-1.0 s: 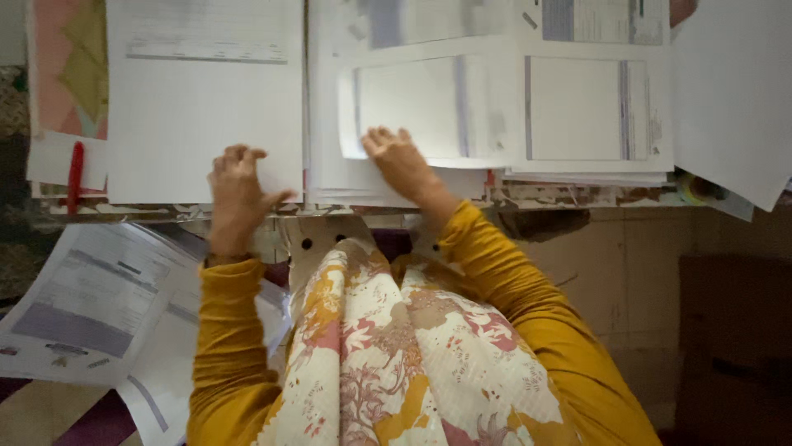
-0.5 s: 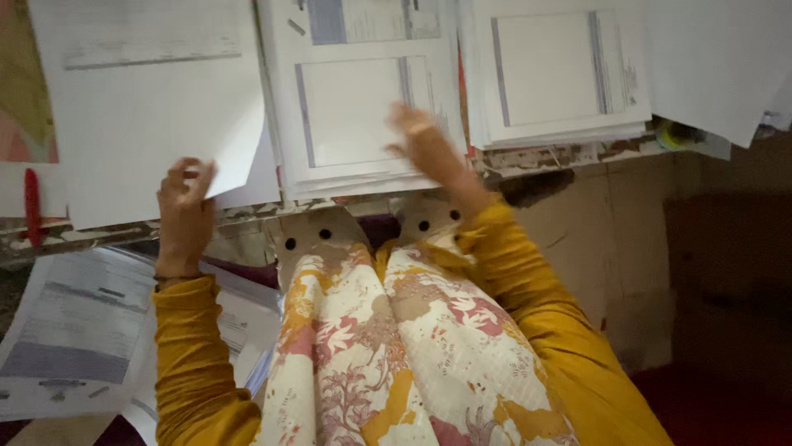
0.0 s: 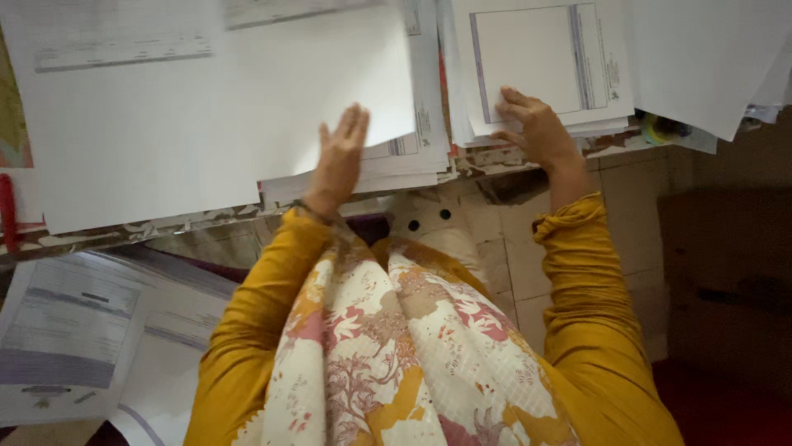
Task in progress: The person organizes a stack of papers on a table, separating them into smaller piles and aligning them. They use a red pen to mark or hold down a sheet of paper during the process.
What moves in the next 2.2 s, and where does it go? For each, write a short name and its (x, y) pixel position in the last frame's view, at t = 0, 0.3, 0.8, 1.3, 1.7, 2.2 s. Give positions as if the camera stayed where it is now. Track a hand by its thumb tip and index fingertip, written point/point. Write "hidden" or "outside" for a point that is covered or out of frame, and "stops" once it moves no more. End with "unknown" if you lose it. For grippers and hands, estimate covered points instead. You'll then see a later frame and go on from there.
white sheet with small printed table: (316, 72) (340, 72) (278, 84) hidden hidden hidden
printed form with purple bands: (540, 43) (533, 40) (391, 47) (336, 66) (363, 74) hidden
white sheet with small printed table: (134, 109) (134, 109) (134, 109) (128, 93) (222, 97) (318, 83)
left hand: (348, 149)/(369, 114) (387, 161)/(393, 126) (255, 197)/(217, 160) (202, 193)/(195, 167) (276, 158)/(295, 119) (377, 163)/(384, 124)
right hand: (492, 141)/(492, 114) (499, 126)/(483, 103) (346, 133)/(325, 129) (305, 177)/(300, 132) (482, 146)/(485, 110) (409, 132)/(409, 134)

